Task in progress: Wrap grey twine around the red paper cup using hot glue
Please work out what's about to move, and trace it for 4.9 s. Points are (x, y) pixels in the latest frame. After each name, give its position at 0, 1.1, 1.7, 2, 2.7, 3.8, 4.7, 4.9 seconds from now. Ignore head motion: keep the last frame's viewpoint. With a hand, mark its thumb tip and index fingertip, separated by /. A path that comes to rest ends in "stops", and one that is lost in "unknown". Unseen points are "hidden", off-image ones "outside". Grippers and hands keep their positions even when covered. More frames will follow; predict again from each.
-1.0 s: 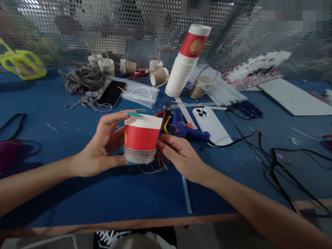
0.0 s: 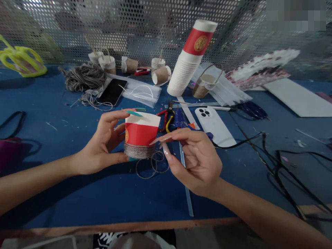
left hand: (131, 158)/(129, 117) (135, 154)/(133, 120) (135, 154)/(134, 122) (135, 154)/(134, 122) (135, 153)/(135, 124) (135, 155)/(138, 126) (136, 158)/(132, 113) (136, 156)/(134, 121)
right hand: (168, 155)/(170, 139) (164, 148)/(154, 142) (164, 147)/(154, 139) (163, 147)/(150, 142) (161, 151)/(146, 138) (164, 151)/(153, 144) (151, 159)/(161, 116) (153, 154)/(161, 114)

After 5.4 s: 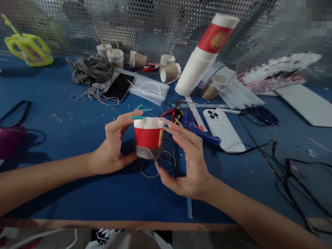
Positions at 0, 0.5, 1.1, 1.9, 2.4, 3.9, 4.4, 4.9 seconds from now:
strand of grey twine: (157, 163) (157, 163) (157, 163) (160, 167) (165, 171) (171, 167) (169, 166) (166, 169)
left hand: (144, 158)/(135, 124) (141, 152)/(137, 135) (140, 154)/(134, 137) (143, 153)/(141, 118) (142, 154)/(140, 116) (139, 153)/(139, 135) (139, 154)/(139, 134) (140, 155)/(142, 141)
right hand: (162, 162)/(171, 132) (162, 157)/(166, 135) (162, 162)/(169, 136) (170, 158)/(166, 154) (161, 155)/(168, 151) (165, 141)/(175, 160) (171, 144)/(169, 145) (164, 154)/(178, 125)

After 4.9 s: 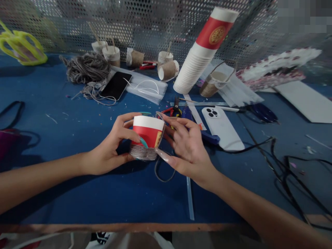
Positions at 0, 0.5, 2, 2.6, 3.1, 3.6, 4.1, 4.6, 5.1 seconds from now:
red paper cup with twine-wrapped base: (147, 137) (148, 139) (123, 111) (132, 119) (130, 116) stops
strand of grey twine: (164, 170) (163, 171) (163, 150) (163, 148) (161, 150) stops
left hand: (138, 155)/(138, 142) (139, 155)/(141, 145) (129, 132)/(109, 108) (128, 136)/(128, 109) (143, 165)/(145, 155) (133, 152)/(136, 163) (133, 147)/(135, 150) (142, 149)/(136, 153) (137, 156)/(132, 158)
right hand: (162, 155)/(176, 124) (158, 156)/(172, 124) (194, 126)/(190, 122) (183, 127)/(175, 117) (151, 163)/(169, 118) (149, 164)/(162, 122) (180, 142)/(168, 132) (181, 140)/(163, 139) (199, 126)/(189, 135)

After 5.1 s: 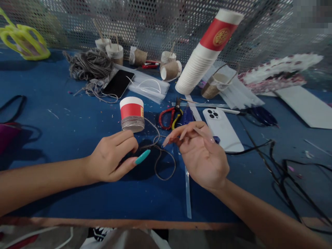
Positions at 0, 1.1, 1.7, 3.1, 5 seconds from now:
left hand: (138, 154)/(133, 155) (138, 147)/(134, 155) (134, 141)/(130, 148) (139, 132)/(126, 99) (141, 142)/(115, 105)
right hand: (202, 126)/(190, 135) (176, 146)/(179, 161) (188, 137)/(177, 155) (182, 124)/(190, 133) (190, 125)/(198, 105)

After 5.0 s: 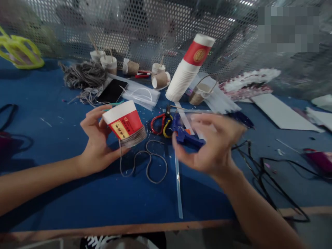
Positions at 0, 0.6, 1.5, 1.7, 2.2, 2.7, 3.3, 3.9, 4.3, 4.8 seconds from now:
red paper cup with twine-wrapped base: (126, 124) (128, 122) (130, 126) (132, 126) (133, 129) stops
blue hot glue gun: (183, 135) (180, 127) (180, 142) (179, 142) (177, 141) (177, 142) (177, 142) (179, 141) stops
left hand: (134, 146)/(109, 112) (132, 141)/(114, 108) (128, 141)/(125, 112) (127, 142)/(127, 113) (126, 143)/(129, 115) (127, 143)/(131, 115) (127, 144)/(131, 115) (128, 144)/(128, 113) stops
right hand: (177, 130)/(183, 111) (186, 134)/(181, 126) (164, 136)/(169, 136) (161, 149)/(163, 147) (163, 149)/(163, 148) (162, 150)/(165, 150) (162, 149)/(166, 151) (164, 149)/(167, 149) (163, 148)/(168, 150) (165, 147)/(168, 147)

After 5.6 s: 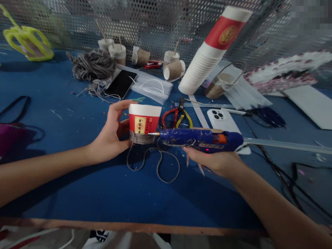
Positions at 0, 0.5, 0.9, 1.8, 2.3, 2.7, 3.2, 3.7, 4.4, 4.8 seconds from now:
blue hot glue gun: (200, 139) (204, 138) (205, 138) (205, 141) stops
left hand: (139, 141)/(135, 106) (139, 141)/(134, 104) (143, 142)/(133, 104) (141, 149)/(135, 97) (144, 148)/(134, 103) (142, 148)/(133, 102) (141, 150)/(134, 103) (141, 148)/(133, 106) (139, 151)/(135, 101) (139, 151)/(136, 105)
right hand: (180, 145)/(185, 146) (184, 145)/(188, 145) (184, 145)/(189, 145) (185, 147)/(191, 150) stops

